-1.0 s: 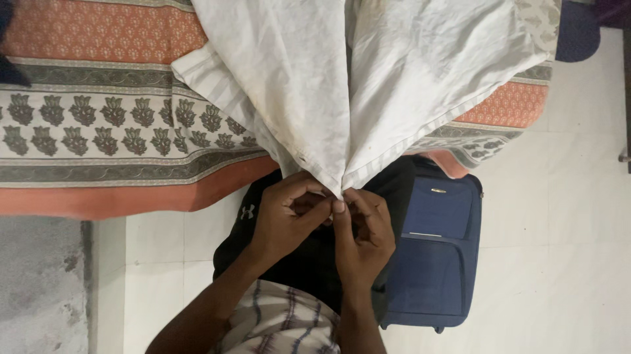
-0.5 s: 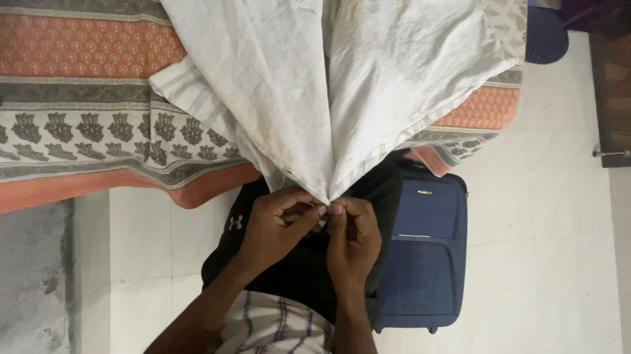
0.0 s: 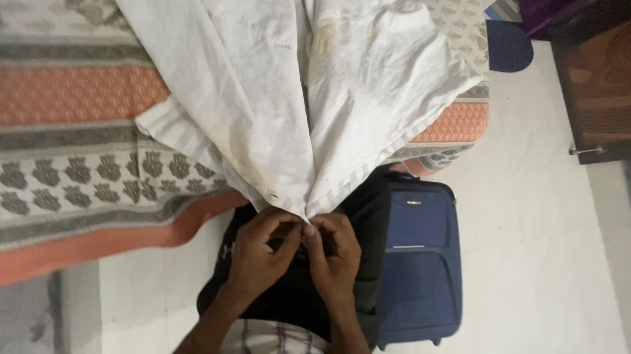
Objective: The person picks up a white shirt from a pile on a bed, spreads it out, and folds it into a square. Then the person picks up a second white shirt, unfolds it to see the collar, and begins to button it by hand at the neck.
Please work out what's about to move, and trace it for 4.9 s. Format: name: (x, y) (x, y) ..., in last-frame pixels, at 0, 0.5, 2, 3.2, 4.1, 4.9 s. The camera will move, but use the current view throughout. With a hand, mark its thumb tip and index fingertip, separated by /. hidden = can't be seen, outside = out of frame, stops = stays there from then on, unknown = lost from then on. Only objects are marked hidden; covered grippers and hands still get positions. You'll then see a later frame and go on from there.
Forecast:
white shirt: (308, 98) (312, 94) (307, 127) (266, 106) (248, 94) (264, 102)
left hand: (300, 228)/(300, 218) (306, 233)/(306, 225) (255, 247)/(242, 219) (306, 196)/(289, 181) (315, 179)/(298, 148) (310, 179)/(306, 160)
right hand: (311, 226)/(312, 222) (320, 230)/(319, 229) (444, 242)/(424, 230) (397, 169)/(399, 163) (353, 128)/(355, 120) (329, 176)/(334, 165)

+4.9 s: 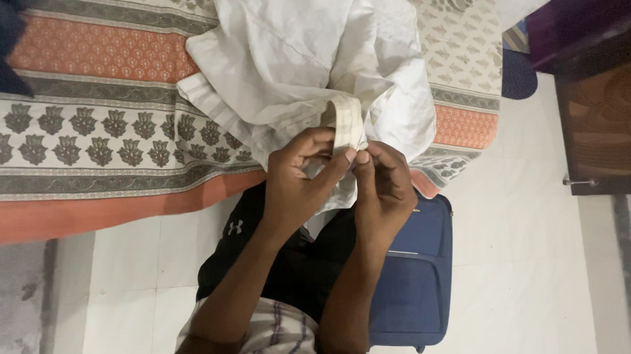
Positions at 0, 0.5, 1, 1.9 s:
left hand: (350, 153)/(347, 136) (347, 166)/(360, 151) (360, 163)/(359, 147) (339, 165)/(349, 152)
right hand: (362, 156)/(369, 146) (369, 160)/(378, 152) (366, 161)/(376, 157) (355, 165)/(363, 157)

